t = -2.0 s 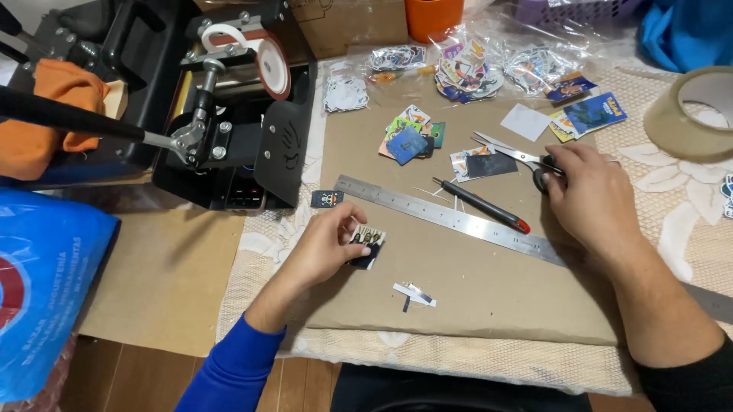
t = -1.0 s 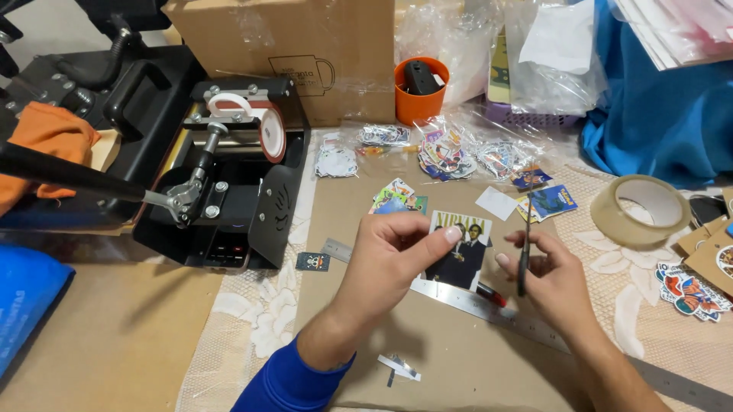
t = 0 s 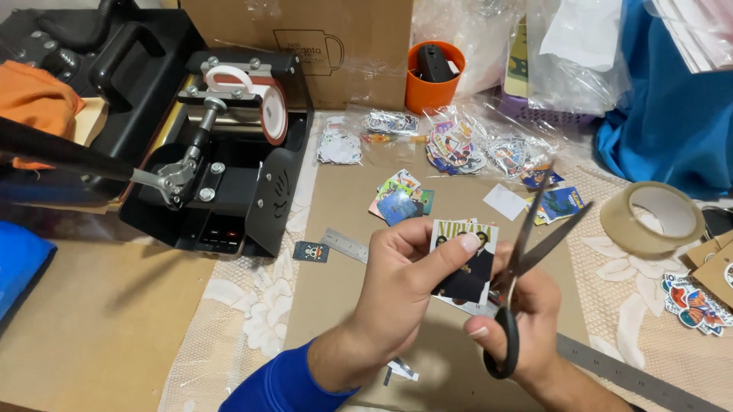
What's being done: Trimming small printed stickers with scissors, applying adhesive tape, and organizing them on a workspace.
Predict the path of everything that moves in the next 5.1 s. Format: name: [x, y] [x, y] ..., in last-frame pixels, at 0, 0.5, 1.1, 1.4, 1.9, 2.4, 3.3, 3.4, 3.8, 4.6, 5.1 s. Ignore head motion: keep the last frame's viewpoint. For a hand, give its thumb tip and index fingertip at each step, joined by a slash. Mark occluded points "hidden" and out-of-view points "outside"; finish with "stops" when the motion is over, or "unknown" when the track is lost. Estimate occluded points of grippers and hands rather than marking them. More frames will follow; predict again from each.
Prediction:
black-handled scissors: [512, 275] [502, 269] [499, 266] [498, 263] [497, 264] [490, 275] [478, 280] [478, 278] [542, 246] [492, 261] [489, 259]
Nirvana band sticker: [463, 261] [467, 268] [465, 267] [465, 267] [462, 266] [442, 265] [427, 263] [428, 263] [441, 257] [449, 253] [446, 253]
left hand: [471, 240]/[471, 249] [479, 249]/[466, 271] [475, 245]/[473, 263] [475, 245]/[468, 265] [474, 249]/[460, 267] [461, 250]/[435, 266] [445, 252]/[410, 262] [446, 251]/[409, 259] [470, 270]/[461, 268] [470, 236]/[460, 255] [467, 236]/[474, 237]
right hand: [476, 325]/[478, 292] [462, 325]/[475, 294] [458, 318]/[465, 283] [458, 315]/[466, 283] [453, 317]/[471, 295] [449, 334]/[471, 312] [448, 346]/[464, 324] [449, 344]/[465, 320] [476, 281]/[501, 271] [454, 310]/[461, 295] [449, 310]/[457, 287]

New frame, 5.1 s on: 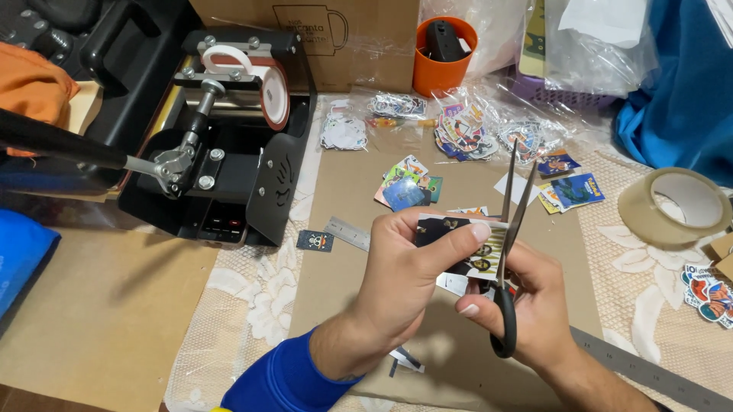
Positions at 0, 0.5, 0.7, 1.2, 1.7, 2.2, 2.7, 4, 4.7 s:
black-handled scissors: [505, 252] [504, 252] [504, 250] [504, 262] [515, 278] [592, 229] [509, 254] [506, 248] [519, 266]
Nirvana band sticker: [460, 246] [460, 246] [458, 245] [447, 238] [446, 245] [475, 237] [463, 243] [469, 252] [458, 256]
left hand: [484, 228]/[491, 229] [483, 229]/[491, 223] [480, 229]/[487, 226] [469, 237]/[470, 227] [471, 246]/[467, 243] [488, 241]/[484, 234] [473, 225]/[460, 237] [481, 234]/[461, 245] [474, 240]/[454, 246]
right hand: [463, 306]/[470, 280] [458, 305]/[471, 282] [458, 304]/[467, 276] [472, 328]/[492, 305] [496, 341]/[513, 319] [513, 257]/[541, 260] [471, 309]/[477, 285] [463, 305]/[472, 277] [492, 331]/[505, 307]

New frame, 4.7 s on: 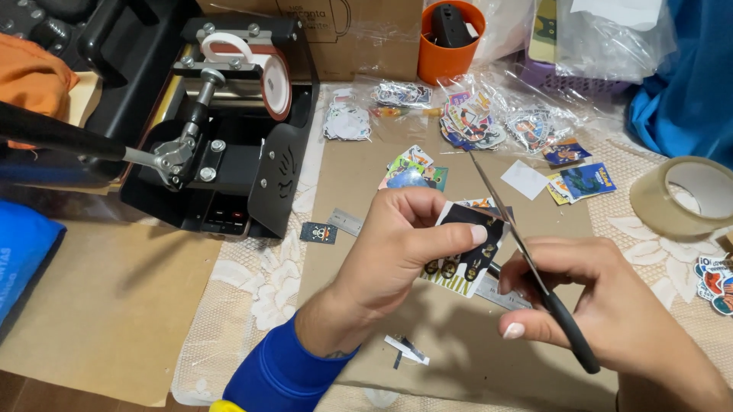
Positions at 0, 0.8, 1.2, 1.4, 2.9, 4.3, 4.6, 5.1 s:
black-handled scissors: [528, 259] [569, 234] [561, 229] [522, 244] [514, 234] [569, 243] [575, 256] [566, 270]
Nirvana band sticker: [465, 248] [479, 262] [469, 224] [463, 227] [466, 230] [455, 223] [450, 218] [409, 180]
left hand: [482, 232]/[461, 238] [500, 264]/[476, 273] [510, 222]/[503, 246] [496, 225]/[495, 223] [496, 224]/[489, 223] [491, 233]/[494, 216] [486, 225]/[483, 214] [434, 193]/[429, 167]
right hand: [500, 326]/[512, 301] [516, 271]/[525, 276] [496, 256]/[503, 263] [476, 288]/[483, 280] [460, 282]/[477, 262] [527, 292]/[518, 252] [513, 287]/[510, 227] [540, 317]/[505, 275]

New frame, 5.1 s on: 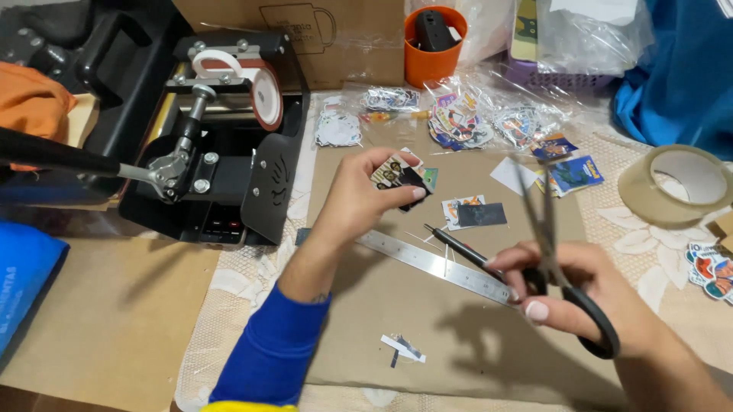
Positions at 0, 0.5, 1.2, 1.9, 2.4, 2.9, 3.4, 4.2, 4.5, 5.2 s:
black-handled scissors: [550, 261] [487, 309] [546, 276] [630, 215] [580, 215] [560, 217] [554, 215] [527, 209] [541, 199] [548, 192]
black rectangular sticker: [482, 214] [482, 214] [482, 214] [482, 214] [490, 211] [491, 210] [485, 214] [502, 196] [507, 194] [511, 195]
orange and white cartoon sticker: [458, 209] [458, 209] [458, 209] [458, 209] hidden hidden hidden [476, 217] [476, 217] [482, 211]
left hand: [423, 192]/[418, 167] [426, 303]/[447, 227] [401, 325]/[415, 311] [464, 243]/[478, 237] [480, 229]/[477, 197] [481, 228]/[476, 208] [479, 210]/[476, 214] [498, 188]/[493, 205] [492, 203]/[489, 206] [484, 224]/[485, 196]
right hand: [526, 307]/[493, 269] [530, 366]/[489, 363] [567, 335]/[515, 315] [570, 211]/[608, 192] [545, 223]/[565, 208] [534, 229]/[547, 216] [528, 232]/[538, 220] [502, 221]/[514, 210] [516, 205]/[531, 195] [519, 204]/[537, 194]

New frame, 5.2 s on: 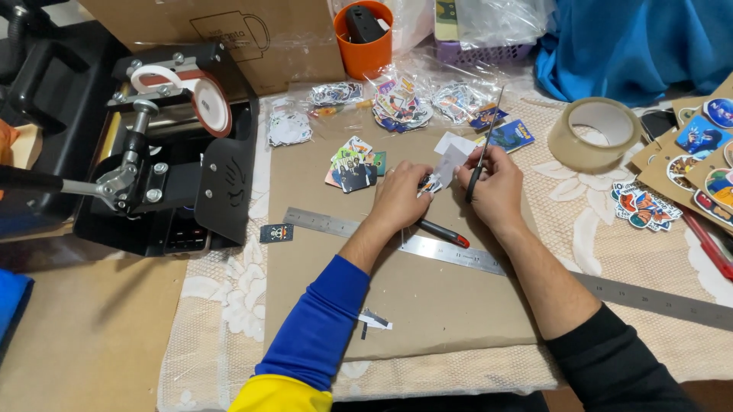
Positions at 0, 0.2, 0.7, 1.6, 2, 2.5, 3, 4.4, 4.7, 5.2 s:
black-handled scissors: [481, 154] [480, 153] [486, 165] [505, 152] [491, 160] [490, 165] [491, 165] [468, 170] [473, 174] [501, 269]
black rectangular sticker: [450, 164] [449, 164] [446, 158] [419, 148] [428, 151] [448, 165] [453, 169] [453, 178] [424, 174] [415, 242]
orange and white cartoon sticker: [429, 183] [430, 182] [432, 165] hidden hidden hidden hidden hidden [401, 172] [401, 172]
left hand: [433, 195]/[431, 170] [433, 195]/[432, 169] [430, 170]/[419, 142] [430, 161]/[439, 155] [440, 169]/[445, 163] [447, 174]/[447, 166] [443, 172]/[444, 164] [449, 178]/[454, 169] [418, 171]/[417, 164] [412, 234]/[405, 227]
right hand: [458, 170]/[473, 158] [458, 169]/[470, 158] [458, 168]/[472, 165] [468, 166]/[483, 169] [458, 170]/[473, 170] [453, 172]/[474, 171] [452, 174]/[472, 173] [456, 188]/[457, 180] [446, 202]/[459, 185] [456, 264]/[464, 255]

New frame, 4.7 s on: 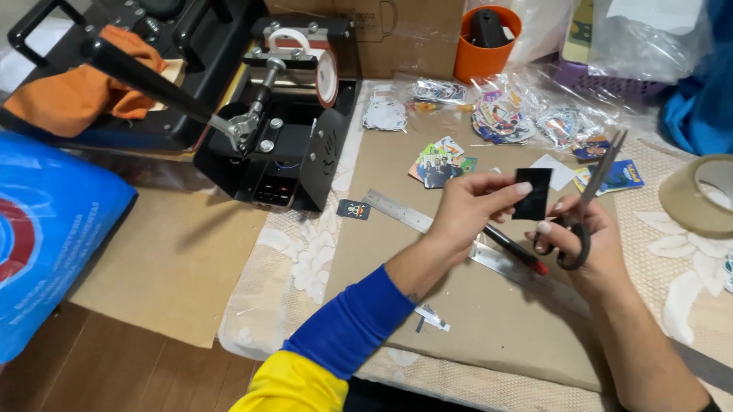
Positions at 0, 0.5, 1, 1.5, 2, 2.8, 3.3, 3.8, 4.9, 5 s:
black-handled scissors: [581, 206] [597, 312] [557, 234] [510, 259] [499, 259] [500, 258] [501, 259] [542, 246] [510, 266] [510, 267]
black rectangular sticker: [531, 193] [511, 259] [495, 242] [470, 213] [462, 214] [461, 214] [460, 214] [504, 240] [483, 212] [483, 211]
left hand: [526, 189]/[523, 181] [509, 250]/[506, 241] [497, 247]/[522, 228] [473, 207]/[478, 209] [470, 205]/[467, 208] [468, 206]/[468, 212] [469, 206]/[469, 211] [505, 234]/[509, 222] [471, 210]/[460, 216] [471, 210]/[460, 215]
right hand: [540, 227]/[559, 214] [544, 292]/[556, 286] [515, 251]/[535, 232] [482, 284]/[507, 281] [474, 292]/[499, 294] [473, 289]/[502, 297] [476, 288]/[503, 297] [497, 268]/[520, 268] [477, 293]/[503, 297] [478, 293]/[502, 296]

